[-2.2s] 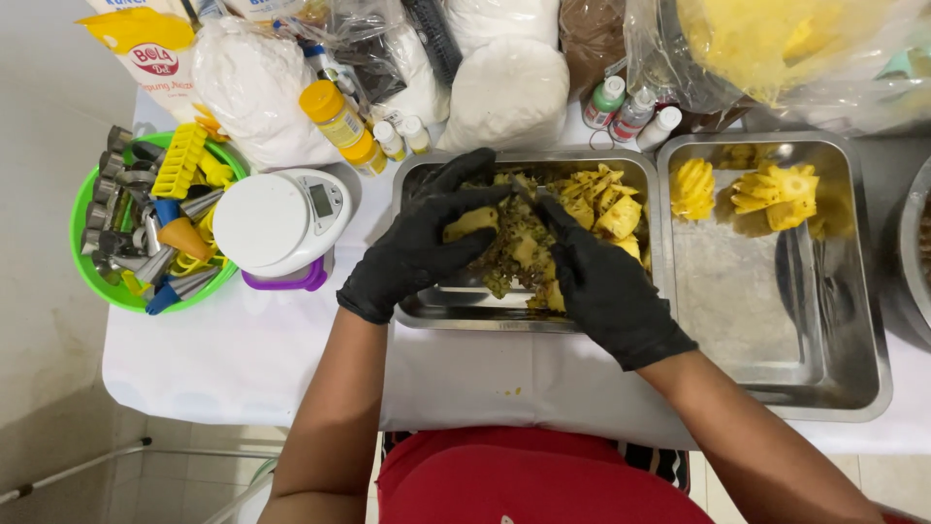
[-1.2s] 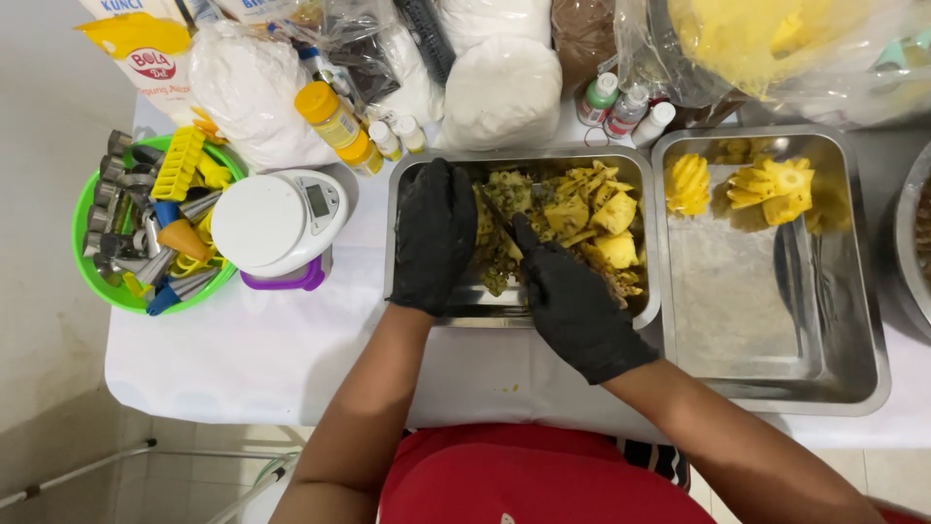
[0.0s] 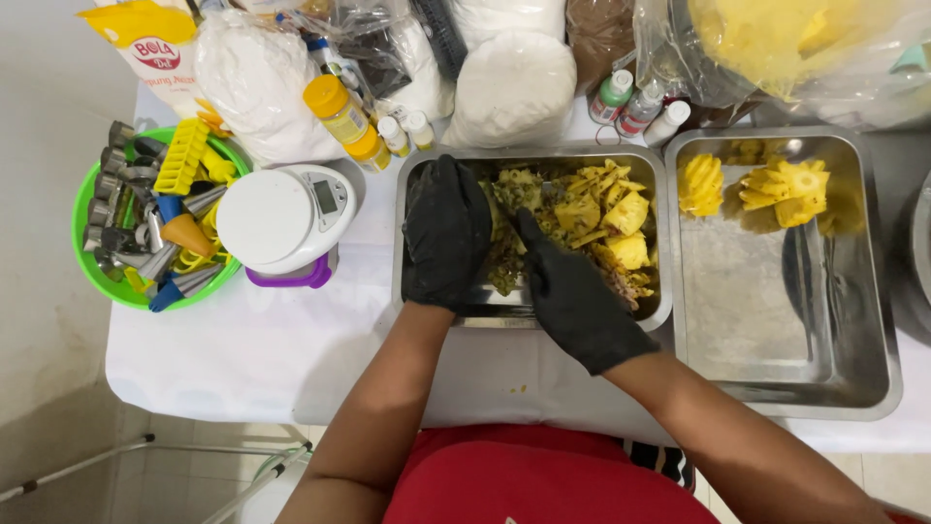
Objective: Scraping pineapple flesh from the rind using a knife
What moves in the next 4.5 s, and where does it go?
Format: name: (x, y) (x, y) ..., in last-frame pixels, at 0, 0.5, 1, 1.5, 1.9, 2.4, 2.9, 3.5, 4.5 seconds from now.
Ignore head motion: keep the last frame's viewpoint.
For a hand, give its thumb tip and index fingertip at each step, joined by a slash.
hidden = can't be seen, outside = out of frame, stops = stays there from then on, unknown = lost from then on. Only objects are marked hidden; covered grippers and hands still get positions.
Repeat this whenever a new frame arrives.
small kitchen knife: (511, 223) (512, 229) (517, 214) (520, 214) (514, 206) (513, 206) (518, 213) (534, 221) (618, 207)
left hand: (463, 177)/(442, 148) (478, 188)/(448, 158) (478, 181)/(443, 152) (474, 171)/(443, 147) (467, 169)/(441, 149) (472, 171)/(444, 147) (477, 172)/(447, 148) (470, 168)/(441, 150) (573, 236)/(569, 158)
right hand: (520, 267)/(517, 234) (510, 263)/(509, 251) (535, 251)/(523, 241) (529, 243)/(527, 243) (510, 234)/(509, 233) (511, 239)/(506, 222) (516, 247)/(511, 219) (538, 270)/(537, 234) (634, 242)/(661, 190)

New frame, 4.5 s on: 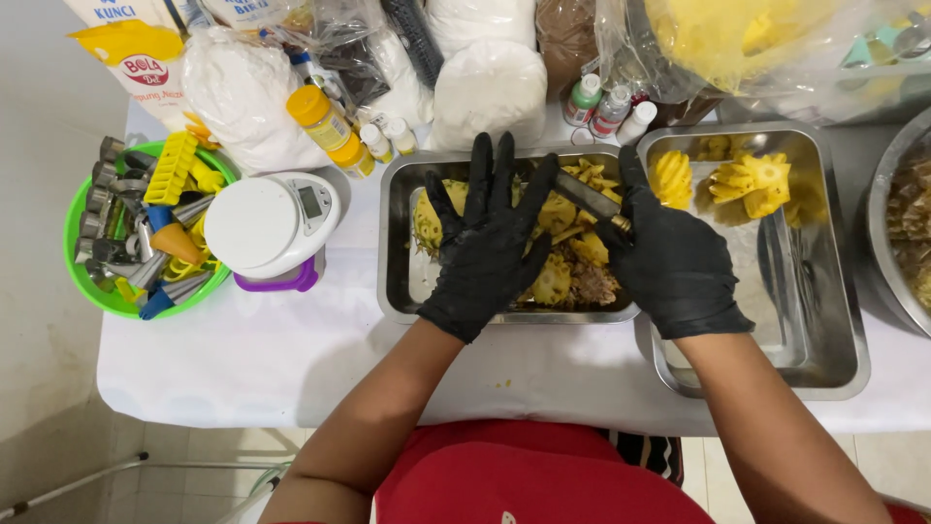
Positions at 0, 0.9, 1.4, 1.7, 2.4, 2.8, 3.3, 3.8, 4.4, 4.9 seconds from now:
small kitchen knife: (586, 198) (501, 208) (479, 203) (473, 200) (478, 195) (481, 197) (486, 202) (495, 209) (489, 207) (532, 205)
partly peeled pineapple piece with green eyes: (441, 215) (453, 212) (453, 217) (454, 219) (455, 216) stops
left hand: (545, 227)/(537, 152) (481, 225)/(447, 161) (448, 178)/(420, 156) (448, 178)/(420, 156) (449, 179)/(421, 153) (455, 178)/(430, 153) (457, 177)/(432, 153) (457, 177)/(431, 154) (454, 176)/(428, 155) (448, 164)/(431, 138)
right hand: (602, 230)/(626, 180) (515, 262)/(518, 226) (514, 266)/(496, 229) (486, 250)/(484, 229) (483, 233)/(484, 221) (490, 234)/(483, 218) (509, 254)/(498, 227) (500, 254)/(495, 225) (477, 237)/(475, 213) (550, 248)/(551, 210)

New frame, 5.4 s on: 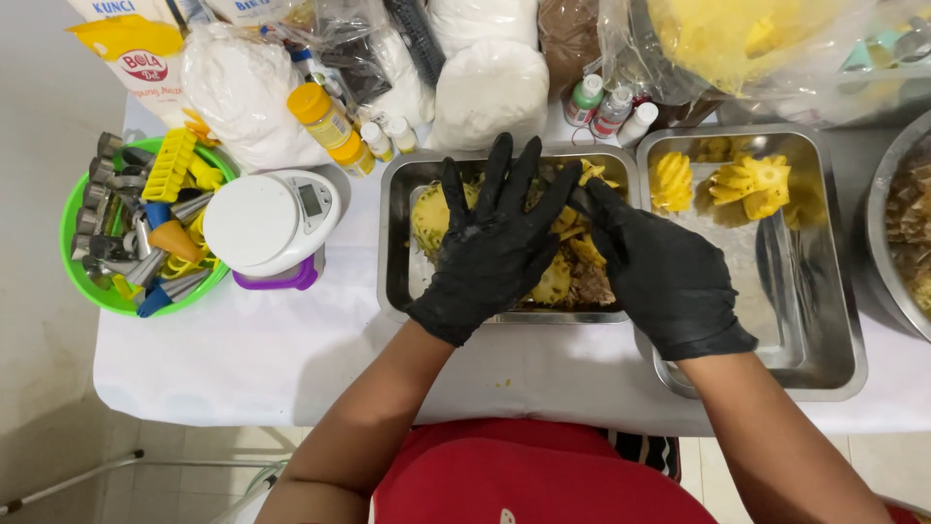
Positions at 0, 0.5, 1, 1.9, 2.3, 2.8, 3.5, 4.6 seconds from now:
small kitchen knife: (580, 199) (589, 200) (546, 214) (492, 225) (490, 225) (510, 236) (491, 210) (490, 206)
partly peeled pineapple piece with green eyes: (441, 217) (441, 217) (454, 228) (461, 226) (462, 226) (470, 216) (466, 205) hidden
left hand: (545, 242)/(578, 174) (544, 229)/(543, 161) (489, 254)/(448, 178) (468, 193)/(439, 156) (463, 198)/(437, 164) (467, 184)/(427, 154) (465, 182)/(433, 156) unknown
right hand: (603, 242)/(599, 191) (625, 256)/(622, 197) (574, 250)/(573, 215) (513, 279)/(510, 233) (511, 272)/(512, 227) (518, 266)/(517, 234) (504, 257)/(497, 207) (498, 248)/(490, 200)

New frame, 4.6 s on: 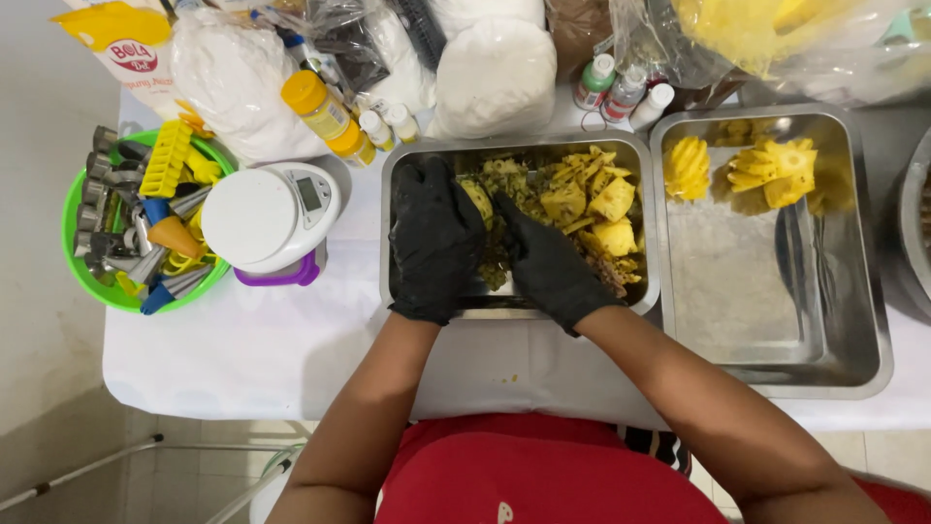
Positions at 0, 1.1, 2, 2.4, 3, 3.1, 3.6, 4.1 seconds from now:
small kitchen knife: (496, 201) (507, 214) (540, 196) (588, 204) (584, 213) (573, 215) (519, 216) (494, 207)
partly peeled pineapple piece with green eyes: hidden (470, 211) (468, 211) (444, 220) (469, 229) (467, 228) (459, 202) (467, 212)
right hand: (504, 245)/(496, 194) (508, 251)/(502, 210) (557, 225)/(572, 182) (603, 224)/(617, 169) (617, 248)/(621, 186) (607, 250)/(611, 192) (521, 249)/(520, 209) (510, 263)/(523, 213)

